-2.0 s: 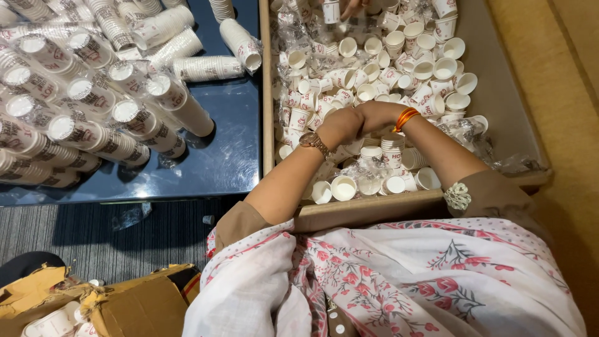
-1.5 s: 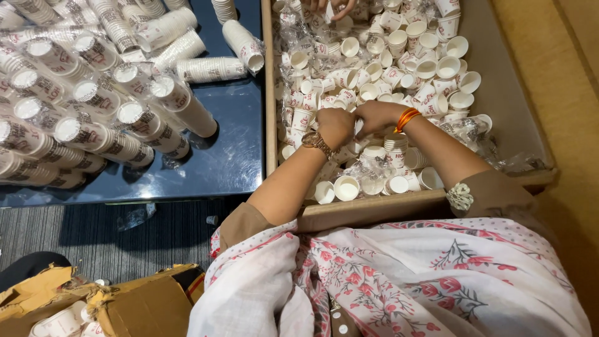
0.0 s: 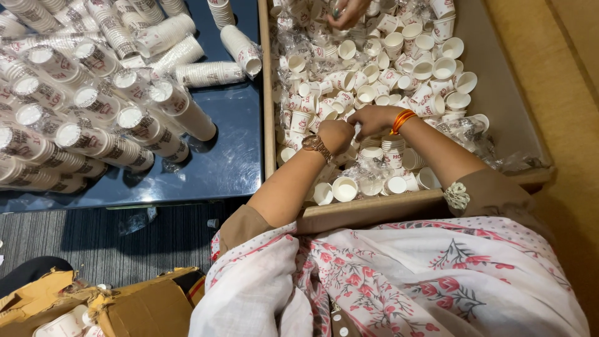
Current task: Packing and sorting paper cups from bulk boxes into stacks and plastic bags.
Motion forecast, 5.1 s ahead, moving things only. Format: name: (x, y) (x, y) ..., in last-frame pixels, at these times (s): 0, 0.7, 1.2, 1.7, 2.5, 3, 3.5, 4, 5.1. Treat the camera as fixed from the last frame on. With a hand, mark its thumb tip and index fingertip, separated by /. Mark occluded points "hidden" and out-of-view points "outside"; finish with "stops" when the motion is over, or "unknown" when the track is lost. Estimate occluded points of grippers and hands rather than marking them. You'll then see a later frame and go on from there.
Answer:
stack of white printed paper cups: (356, 131) (335, 82) (333, 81) hidden hidden hidden hidden hidden hidden
left hand: (338, 146)/(343, 140) (350, 95)/(350, 75) (361, 93)/(353, 76) (348, 129)/(345, 119) (345, 146)/(341, 135) stops
right hand: (358, 143)/(348, 129) (357, 93)/(352, 73) (359, 89)/(352, 75) (358, 111)/(346, 97) (367, 128)/(360, 111) stops

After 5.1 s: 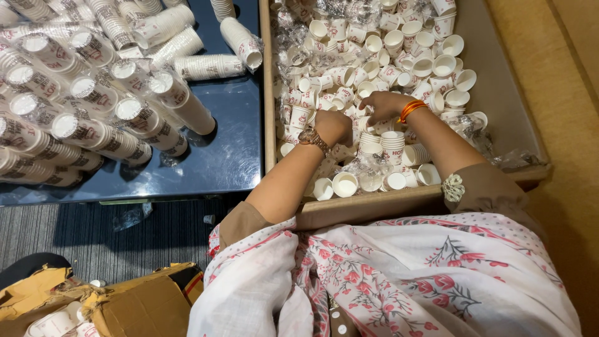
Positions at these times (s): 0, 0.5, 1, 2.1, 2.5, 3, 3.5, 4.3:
stack of white printed paper cups: hidden hidden hidden hidden hidden hidden (324, 87) (348, 82)
left hand: (347, 145)/(342, 134) (345, 144)/(342, 135) (350, 145)/(345, 133) (340, 146)/(339, 133) (340, 144)/(339, 132) (335, 139)/(332, 129) (341, 109)/(334, 96) (365, 95)/(350, 75)
right hand: (370, 127)/(361, 109) (370, 127)/(361, 109) (370, 127)/(360, 109) (371, 127)/(367, 115) (371, 135)/(359, 118) (373, 132)/(362, 120) (363, 100)/(357, 88) (370, 61)/(372, 64)

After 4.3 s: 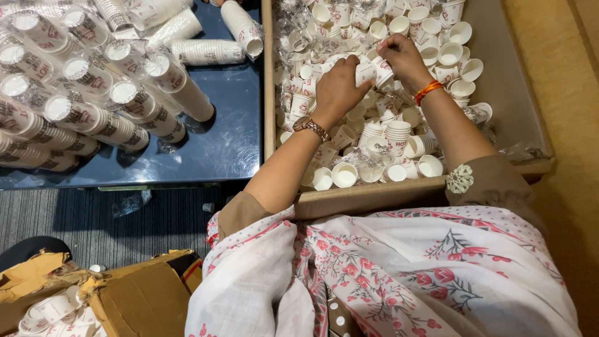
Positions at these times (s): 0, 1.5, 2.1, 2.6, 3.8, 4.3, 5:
stack of white printed paper cups: (354, 70) (342, 45) (348, 45) (362, 45) (357, 54) stops
white printed paper cup: (382, 71) (377, 52) (386, 33) (372, 31) hidden hidden hidden
short stack of white paper cups: hidden hidden hidden hidden hidden (385, 68) (389, 27)
left hand: (371, 84)/(356, 63) (349, 45)/(339, 48) (354, 49)/(347, 45) (364, 52)/(353, 43) (367, 58)/(353, 56) (362, 59)/(349, 56) (361, 51)/(365, 61)
right hand: (377, 49)/(379, 52) (378, 59)/(381, 28) (375, 44)/(378, 31) (377, 39)/(362, 38) (375, 122)/(374, 103) (375, 81)/(374, 73) (380, 37)/(388, 15)

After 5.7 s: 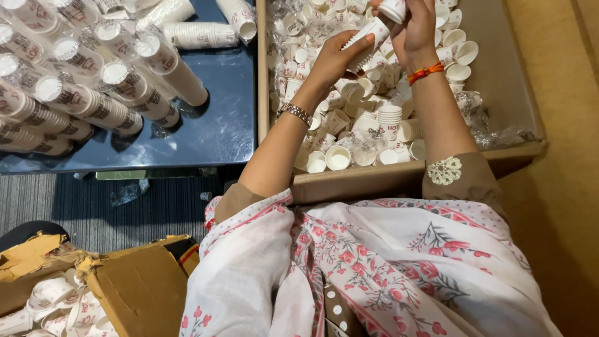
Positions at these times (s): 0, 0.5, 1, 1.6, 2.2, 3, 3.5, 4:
stack of white printed paper cups: (368, 42) (350, 20) (321, 15) (345, 23) (384, 40) (377, 37) (379, 41) (369, 33)
short stack of white paper cups: (393, 9) (366, 6) hidden hidden hidden hidden hidden hidden
left hand: (370, 37)/(371, 42) (357, 24)/(346, 15) (334, 14)/(321, 16) (354, 24)/(341, 26) (391, 59)/(370, 26) (387, 53)/(368, 28) (380, 63)/(368, 35) (380, 53)/(368, 26)
right hand: outside outside/(379, 4) (327, 90)/(332, 73) (347, 70)/(343, 58) (383, 27)/(387, 11) (396, 67)/(400, 63) unknown

